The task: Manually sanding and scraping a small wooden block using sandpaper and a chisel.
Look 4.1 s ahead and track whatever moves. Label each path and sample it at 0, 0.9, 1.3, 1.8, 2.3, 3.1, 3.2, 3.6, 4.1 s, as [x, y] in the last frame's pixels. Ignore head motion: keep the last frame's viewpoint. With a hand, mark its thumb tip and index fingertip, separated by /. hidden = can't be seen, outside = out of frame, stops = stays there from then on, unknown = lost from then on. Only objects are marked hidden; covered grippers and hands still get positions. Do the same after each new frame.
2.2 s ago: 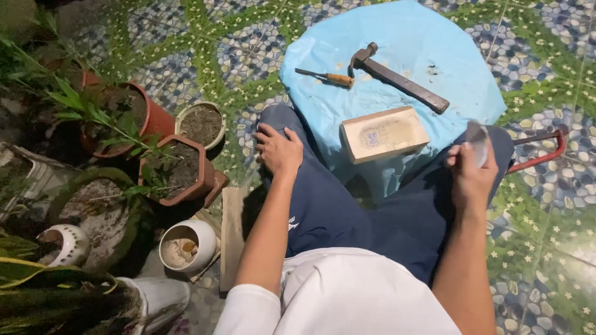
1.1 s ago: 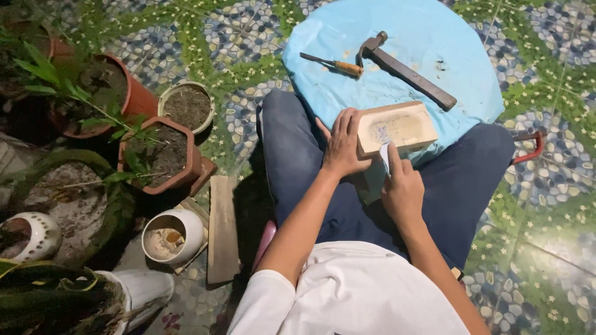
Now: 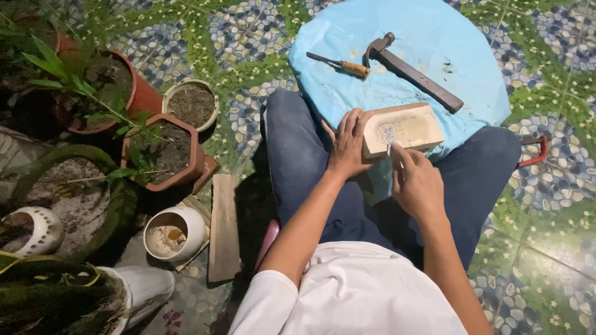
folded piece of sandpaper: [389, 151] [387, 153] [376, 154] [379, 156] [368, 149] [371, 154] [388, 156] [469, 156] [531, 221]
left hand: [371, 163]/[372, 114] [378, 157]/[369, 113] [367, 153]/[368, 113] [368, 158]/[366, 114] [362, 155]/[365, 115] [367, 151]/[364, 115] [367, 165]/[363, 114] [336, 145]/[320, 114] [317, 144]/[286, 118]
right hand: [396, 170]/[393, 145] [389, 160]/[390, 146] [380, 161]/[376, 146] [385, 163]/[377, 145] [372, 157]/[365, 139] [375, 161]/[366, 146] [394, 159]/[387, 148] [480, 164]/[468, 151] [545, 227]/[529, 222]

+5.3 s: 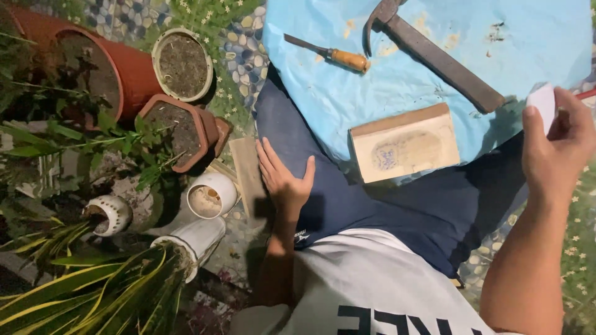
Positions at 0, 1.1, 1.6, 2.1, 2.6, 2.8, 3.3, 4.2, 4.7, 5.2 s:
folded piece of sandpaper: [542, 106] [395, 112] [380, 120] [370, 124] [373, 124] [377, 124] [401, 121] [378, 132] [387, 134] [375, 136]
wooden block with blue stamp: [405, 143] [406, 146] [406, 147] [402, 149] [406, 148] [406, 148] [390, 157] [397, 163] stops
left hand: [310, 156]/[265, 140] [401, 166]/[351, 117] [397, 168]/[350, 120] [396, 170]/[347, 122] [391, 172]/[347, 123] [388, 169]/[347, 123] [364, 171]/[331, 155] [389, 162]/[386, 154] stops
right hand: [532, 108]/[555, 92] [395, 116]/[401, 115] [385, 123]/[391, 124] [374, 127]/[368, 121] [380, 127]/[378, 118] [384, 127]/[383, 119] [397, 125]/[404, 121] [379, 136]/[374, 128] [391, 138]/[387, 133] [377, 140]/[376, 135]

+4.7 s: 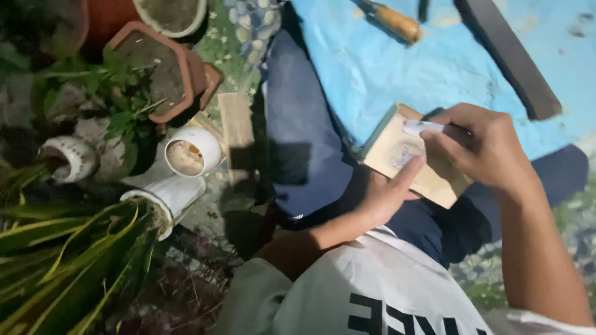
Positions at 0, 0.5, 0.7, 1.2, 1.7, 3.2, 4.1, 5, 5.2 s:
folded piece of sandpaper: [426, 128] [412, 129] [412, 124] [425, 128] [412, 126] [415, 127] [399, 128] [403, 126] [410, 126]
right hand: [431, 135]/[426, 127] [415, 134]/[412, 127] [416, 129]/[416, 123] [428, 132]/[434, 133] [417, 135]/[421, 129] [419, 133]/[427, 130] [405, 133]/[412, 132] [409, 130]/[418, 130] [422, 131]/[427, 129]

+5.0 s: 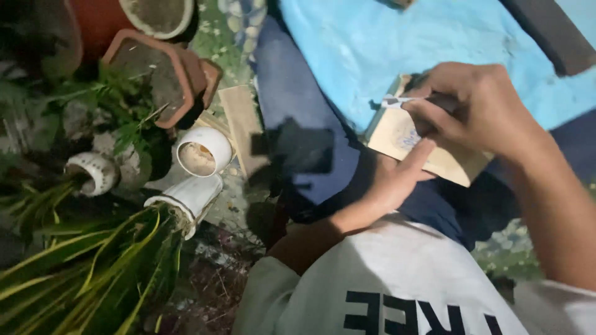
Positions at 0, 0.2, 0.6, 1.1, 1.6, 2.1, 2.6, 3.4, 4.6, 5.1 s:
folded piece of sandpaper: [402, 102] [414, 101] [395, 101] [500, 42] [486, 34] stops
left hand: [431, 145]/[423, 133] [432, 143]/[427, 131] [430, 144]/[422, 130] [437, 144]/[425, 124] [442, 169]/[438, 141] [416, 184]/[410, 182] [408, 179]/[395, 189] [407, 171]/[398, 151] [324, 121]/[265, 96] [315, 115]/[255, 97]
right hand: [408, 106]/[419, 105] [423, 106]/[429, 102] [405, 105]/[414, 103] [501, 45]/[511, 37] [522, 70]/[541, 42] [458, 144]/[482, 107] [445, 188]/[513, 124] [451, 195]/[521, 123] [561, 179]/outside outside

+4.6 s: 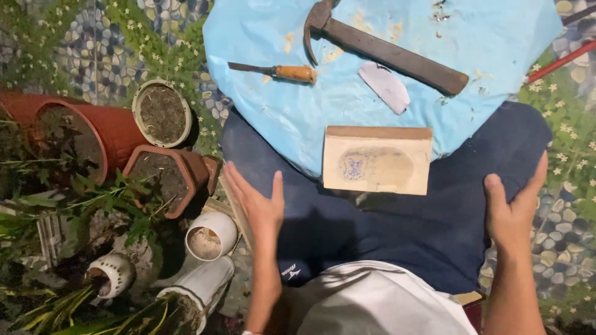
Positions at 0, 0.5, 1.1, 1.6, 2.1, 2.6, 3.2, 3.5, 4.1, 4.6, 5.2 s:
smartphone with dark edges: [466, 299] [466, 299] [466, 299] [466, 299] [466, 299] [466, 299] [465, 310] [453, 303] [464, 317] [461, 313] [466, 310]
left hand: [277, 173]/[228, 164] [269, 170]/[223, 168] [283, 170]/[244, 160] [289, 185]/[254, 174] [288, 192]/[257, 180] [288, 191]/[259, 180] [287, 189]/[259, 178] [288, 190]/[259, 179] [433, 322]/[390, 302] outside [404, 321]/[385, 320]
right hand: [494, 176]/[544, 152] [511, 146]/[558, 125] [502, 152]/[522, 123] outside outside/[590, 287] [454, 328]/[475, 293] outside/[488, 322] [433, 319]/[470, 311] outside/[488, 331] [440, 320]/[470, 320] [444, 330]/[478, 324]

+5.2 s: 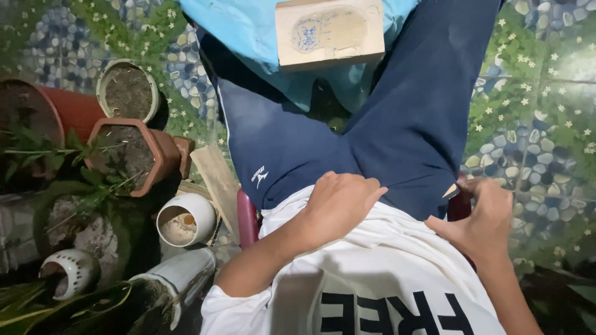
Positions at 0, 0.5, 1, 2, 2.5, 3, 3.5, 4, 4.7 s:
left hand: [381, 189]/[363, 202] [350, 175]/[330, 191] [277, 119]/[264, 128] [255, 111]/[251, 119] [257, 112]/[250, 123] stops
right hand: [431, 214]/[464, 194] [459, 210]/[481, 174] [405, 67]/[418, 33] outside unknown

